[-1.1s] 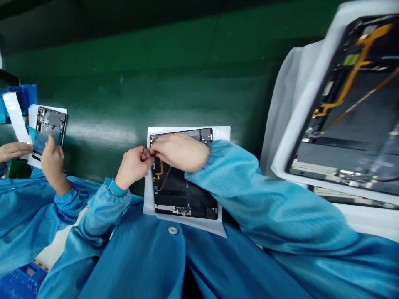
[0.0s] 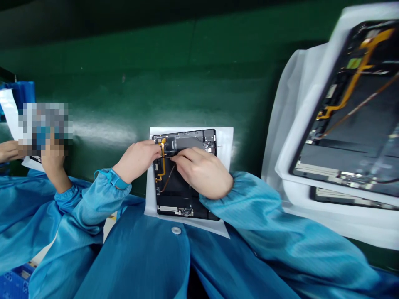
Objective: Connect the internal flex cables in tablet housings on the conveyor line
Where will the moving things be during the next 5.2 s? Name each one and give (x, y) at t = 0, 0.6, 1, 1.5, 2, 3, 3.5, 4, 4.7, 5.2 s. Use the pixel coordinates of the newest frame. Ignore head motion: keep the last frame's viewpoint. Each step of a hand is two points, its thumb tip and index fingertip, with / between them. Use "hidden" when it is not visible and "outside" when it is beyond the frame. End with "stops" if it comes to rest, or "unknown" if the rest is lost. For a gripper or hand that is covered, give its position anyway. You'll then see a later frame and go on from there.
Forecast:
left hand: (160, 154)/(158, 159) (167, 156)/(172, 160) (166, 153)/(167, 159) (166, 152)/(167, 157) (168, 153)/(168, 156) (163, 170)/(163, 168) (157, 183)/(156, 187) (157, 183)/(154, 189) (156, 175)/(154, 181) (157, 168)/(153, 175)
right hand: (177, 161)/(173, 161) (178, 161)/(174, 162) (178, 161)/(173, 160) (178, 160)/(173, 160) (179, 160)/(175, 159) (161, 178)/(158, 173) (161, 174)/(159, 178) (160, 171)/(158, 176) (161, 164)/(157, 169) (160, 157)/(155, 161)

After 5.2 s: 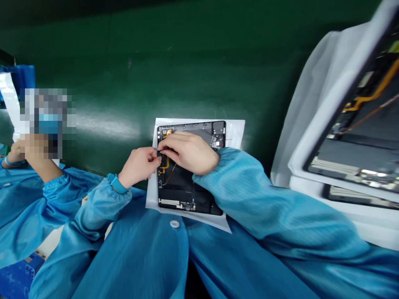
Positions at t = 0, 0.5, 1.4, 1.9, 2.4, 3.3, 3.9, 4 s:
black tablet housing on white foam sheet: (191, 167) (191, 167) (191, 169) (190, 169) (188, 170) (101, 122) (46, 122) (46, 122)
black tablet housing on white foam sheet: hidden hidden outside outside outside outside (211, 86) (202, 137)
left hand: (159, 160)/(155, 167) (158, 156)/(155, 163) (160, 147)/(163, 148) (167, 142)/(166, 148) (159, 200)/(148, 210) (87, 157)/(77, 155) (149, 148)/(162, 149) (161, 157)/(163, 157)
right hand: (162, 149)/(158, 153) (164, 147)/(159, 150) (177, 151)/(172, 152) (179, 148)/(175, 150) (179, 152)/(172, 147) (248, 22)/(245, 50) (178, 128)/(175, 132) (164, 173)/(160, 173)

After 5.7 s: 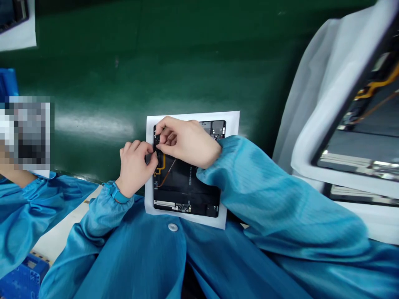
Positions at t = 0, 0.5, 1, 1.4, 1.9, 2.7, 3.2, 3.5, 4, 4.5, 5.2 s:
left hand: (153, 153)/(151, 156) (153, 153)/(151, 154) (154, 148)/(153, 151) (162, 143)/(159, 149) (168, 149)/(173, 151) (165, 142)/(167, 146) (172, 144)/(169, 148) (173, 144)/(170, 148) (144, 154)/(149, 151) (152, 179)/(152, 166) (155, 176)/(151, 183)
right hand: (163, 146)/(157, 139) (163, 147)/(155, 149) (175, 155)/(170, 156) (179, 155)/(173, 153) (180, 154)/(173, 154) (180, 153)/(173, 153) (182, 153)/(176, 152) (181, 153)/(176, 152) (192, 157)/(181, 157) (161, 174)/(157, 178) (161, 168)/(156, 173)

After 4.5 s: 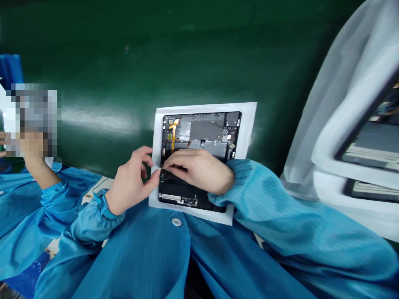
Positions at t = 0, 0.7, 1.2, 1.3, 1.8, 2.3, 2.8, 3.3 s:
left hand: (157, 171)/(158, 157) (160, 168)/(156, 175) (161, 163)/(156, 170) (161, 161)/(155, 167) (160, 159)/(157, 164) (163, 153)/(157, 159) (163, 150)/(157, 157) (161, 144)/(158, 151)
right hand: (166, 166)/(161, 170) (167, 160)/(161, 165) (167, 148)/(161, 152) (167, 148)/(161, 152) (168, 142)/(161, 145) (168, 140)/(161, 143) (168, 138)/(162, 141) (172, 139)/(166, 142)

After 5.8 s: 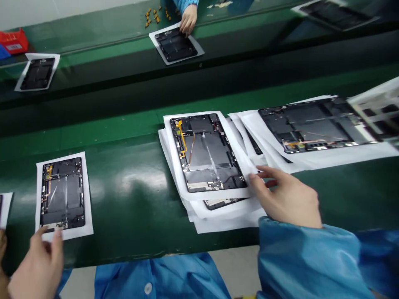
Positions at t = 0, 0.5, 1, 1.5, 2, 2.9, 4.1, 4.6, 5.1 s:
black tablet housing on white foam sheet: (207, 152) (205, 149) (203, 149) (157, 169) (137, 232) (141, 229) (142, 227) stops
left hand: (60, 231)/(50, 230) (188, 174)/(183, 185) (173, 166)/(167, 175) (126, 183)/(127, 196) (115, 265)/(112, 280) (112, 222)/(115, 210) (116, 212)/(116, 214) (121, 206)/(121, 211) (126, 211)/(130, 213)
right hand: (249, 176)/(251, 170) (247, 167)/(240, 164) (242, 157)/(233, 158) (249, 162)/(247, 157) (151, 232)/(145, 227) (118, 200)/(120, 202) (131, 215)/(127, 216) (135, 213)/(130, 214) (135, 212)/(134, 217)

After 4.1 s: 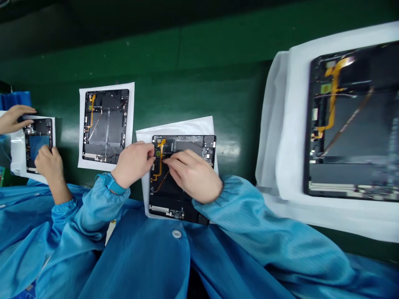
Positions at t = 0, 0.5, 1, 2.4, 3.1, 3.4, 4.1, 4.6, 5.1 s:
left hand: (151, 157)/(151, 159) (158, 153)/(157, 158) (164, 159)/(167, 162) (154, 153)/(156, 151) (151, 184)/(150, 188) (153, 182)/(149, 190) (153, 176)/(148, 183) (152, 174)/(149, 181) (154, 166)/(149, 171)
right hand: (170, 164)/(163, 164) (175, 164)/(167, 163) (177, 163)/(172, 167) (183, 162)/(175, 162) (158, 175)/(156, 181) (156, 175)/(153, 180) (157, 164)/(154, 167) (157, 158)/(153, 159) (159, 155)/(154, 155)

